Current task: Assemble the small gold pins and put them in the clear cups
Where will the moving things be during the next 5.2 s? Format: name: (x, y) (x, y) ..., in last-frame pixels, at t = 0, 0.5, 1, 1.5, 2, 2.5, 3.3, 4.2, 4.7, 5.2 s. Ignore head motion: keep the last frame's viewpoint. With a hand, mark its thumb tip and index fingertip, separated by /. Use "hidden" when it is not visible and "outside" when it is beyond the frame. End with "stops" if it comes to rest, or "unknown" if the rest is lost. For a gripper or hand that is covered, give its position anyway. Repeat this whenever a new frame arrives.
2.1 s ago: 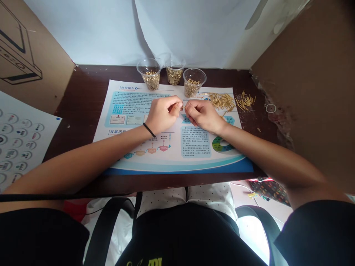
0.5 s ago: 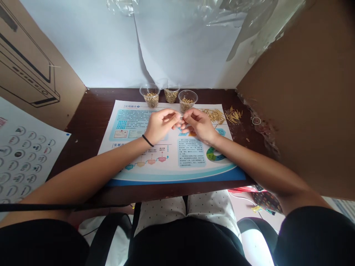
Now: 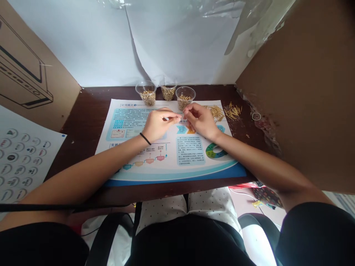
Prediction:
small gold pin: (182, 117) (180, 121) (181, 121) (180, 121) (195, 114) (210, 108) hidden hidden hidden hidden
left hand: (181, 118)/(182, 118) (182, 124)/(181, 127) (181, 125)/(182, 128) (181, 125)/(179, 127) (177, 114)/(180, 122) (179, 117)/(181, 125) (179, 116)/(171, 127) (171, 87)/(170, 85) (166, 77)/(168, 79) (173, 94)/(173, 101)
right hand: (182, 111)/(185, 115) (174, 120)/(182, 121) (173, 120)/(182, 120) (177, 121)/(182, 122) (190, 111)/(198, 113) (209, 109)/(212, 111) (185, 100)/(181, 99) (181, 92)/(181, 93) (182, 90)/(184, 93) (182, 92)/(186, 96)

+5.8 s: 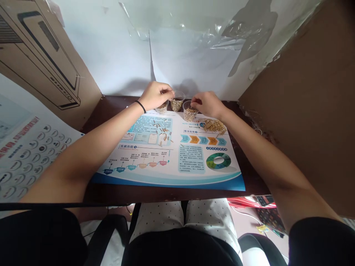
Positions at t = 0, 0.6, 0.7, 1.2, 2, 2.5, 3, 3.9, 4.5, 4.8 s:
left hand: (174, 93)/(173, 98) (166, 94)/(166, 94) (164, 96)/(165, 97) (177, 93)/(176, 92) (154, 122)/(156, 126) (151, 95)/(156, 97) (150, 117)/(153, 121) (152, 122)/(154, 124) (152, 123)/(155, 126) (152, 124)/(155, 127)
right hand: (193, 105)/(191, 107) (194, 103)/(193, 108) (195, 104)/(195, 109) (195, 117)/(194, 123) (166, 118)/(165, 122) (167, 97)/(161, 100) (165, 140)/(159, 126) (166, 128)/(165, 134) (164, 128)/(164, 128) (162, 100)/(160, 100)

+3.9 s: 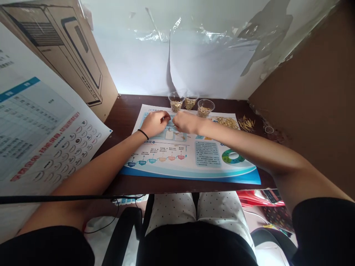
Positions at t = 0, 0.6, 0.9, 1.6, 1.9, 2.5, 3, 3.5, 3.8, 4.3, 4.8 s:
right hand: (181, 124)/(180, 130) (181, 124)/(181, 124) (179, 97)/(178, 96) (185, 133)/(182, 125) (181, 130)/(177, 125) (179, 128)/(177, 132) (180, 96)/(177, 98) unknown

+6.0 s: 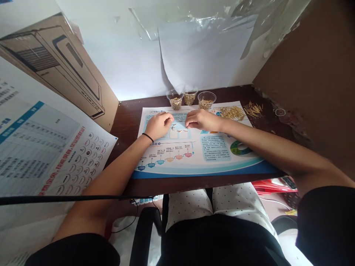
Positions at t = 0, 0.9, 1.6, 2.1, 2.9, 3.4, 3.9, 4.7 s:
right hand: (188, 126)/(189, 130) (189, 125)/(187, 131) (177, 93)/(175, 96) (181, 120)/(181, 123) (177, 108)/(176, 111) (180, 134)/(178, 132) (177, 129)/(176, 130) (182, 129)/(180, 133)

